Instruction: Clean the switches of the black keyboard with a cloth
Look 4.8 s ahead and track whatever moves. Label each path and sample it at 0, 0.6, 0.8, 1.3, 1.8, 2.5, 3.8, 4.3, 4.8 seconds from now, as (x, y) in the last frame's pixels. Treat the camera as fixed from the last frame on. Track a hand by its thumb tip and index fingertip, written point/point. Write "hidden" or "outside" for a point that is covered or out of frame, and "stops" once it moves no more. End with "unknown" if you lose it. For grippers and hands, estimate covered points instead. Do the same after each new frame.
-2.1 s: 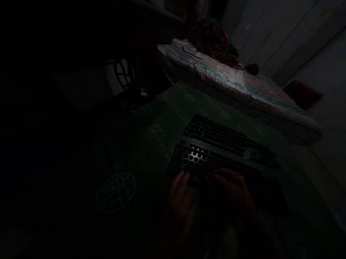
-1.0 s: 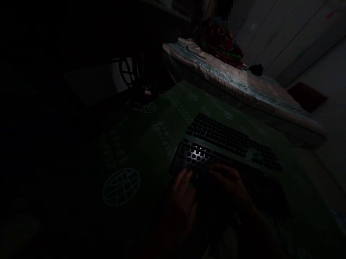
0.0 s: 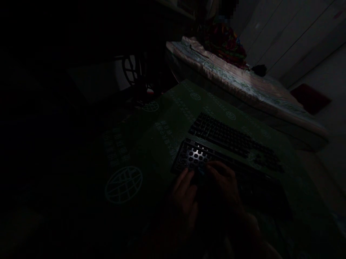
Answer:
small dark blue cleaning cloth: (202, 173) (207, 164) (207, 165) (204, 166) (199, 171) (204, 169) (198, 163) (193, 160) (188, 157)
right hand: (207, 165)/(206, 169) (212, 153)/(212, 155) (212, 155)/(211, 156) (208, 155)/(208, 159) (205, 161)/(205, 163) (207, 159)/(208, 160) (203, 151)/(203, 153) unknown

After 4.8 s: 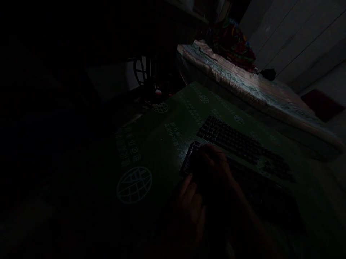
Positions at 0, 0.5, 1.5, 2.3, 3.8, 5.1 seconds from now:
small dark blue cleaning cloth: (198, 160) (198, 161) (205, 162) (215, 172) (224, 160) (248, 175)
left hand: (199, 207)/(206, 201) (199, 207)/(207, 201) (198, 205)/(202, 201) (200, 196)/(201, 190) (198, 142)/(195, 138) (195, 141)/(195, 136)
right hand: (199, 154)/(199, 156) (203, 155)/(203, 156) (210, 157)/(210, 160) (220, 174)/(215, 174) (230, 162)/(225, 160) (251, 172)/(246, 171)

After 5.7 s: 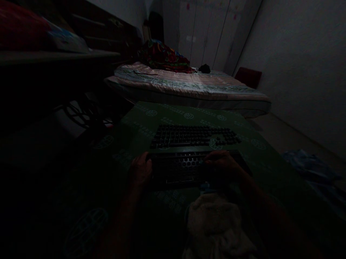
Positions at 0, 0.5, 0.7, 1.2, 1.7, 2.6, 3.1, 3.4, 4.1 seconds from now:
small dark blue cleaning cloth: (204, 168) (189, 164) (204, 166) (208, 165) (204, 168) (200, 169) (203, 176) (201, 171) (196, 175)
right hand: (205, 163)/(205, 164) (188, 166)/(187, 166) (205, 164)/(204, 163) (205, 157)/(205, 158) (207, 163)/(207, 165) (200, 161)/(200, 161) (205, 169)/(206, 172) (204, 163)/(204, 164) (198, 168)/(198, 171)

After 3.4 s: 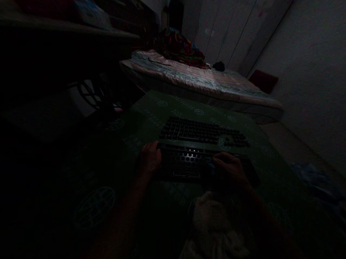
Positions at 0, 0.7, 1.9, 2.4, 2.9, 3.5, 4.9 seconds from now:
small dark blue cleaning cloth: (209, 167) (203, 170) (201, 164) (197, 175) (200, 165) (198, 165) (194, 161)
right hand: (213, 159)/(213, 161) (206, 164)/(206, 167) (204, 157)/(204, 160) (199, 177)/(198, 177) (201, 167)/(199, 168) (200, 164)/(200, 164) (193, 161)/(193, 161)

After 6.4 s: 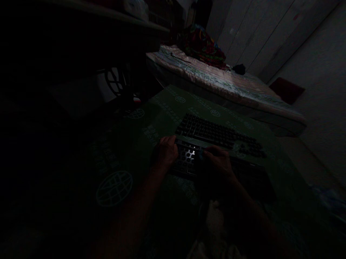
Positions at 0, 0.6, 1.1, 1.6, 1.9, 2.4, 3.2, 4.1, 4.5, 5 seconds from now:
small dark blue cleaning cloth: (201, 158) (198, 157) (200, 171) (195, 159) (199, 170) (203, 174) (192, 164) (194, 169) (192, 166) (186, 159)
right hand: (205, 152)/(205, 154) (201, 152)/(201, 153) (203, 165)/(203, 167) (198, 153)/(198, 154) (202, 166)/(203, 168) (207, 169)/(207, 171) (195, 158)/(196, 159) (198, 162)/(199, 164) (195, 161)/(196, 162) (190, 154)/(191, 154)

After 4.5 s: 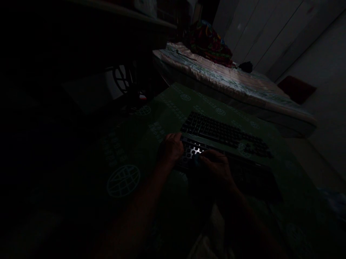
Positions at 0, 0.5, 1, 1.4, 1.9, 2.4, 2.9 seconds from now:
small dark blue cleaning cloth: (197, 163) (191, 155) (193, 165) (190, 158) (186, 151) (189, 165) (200, 159)
right hand: (200, 157)/(201, 159) (196, 150)/(196, 151) (197, 160)/(198, 162) (195, 153)/(196, 154) (190, 147)/(190, 148) (193, 159)/(193, 161) (205, 154)/(204, 156)

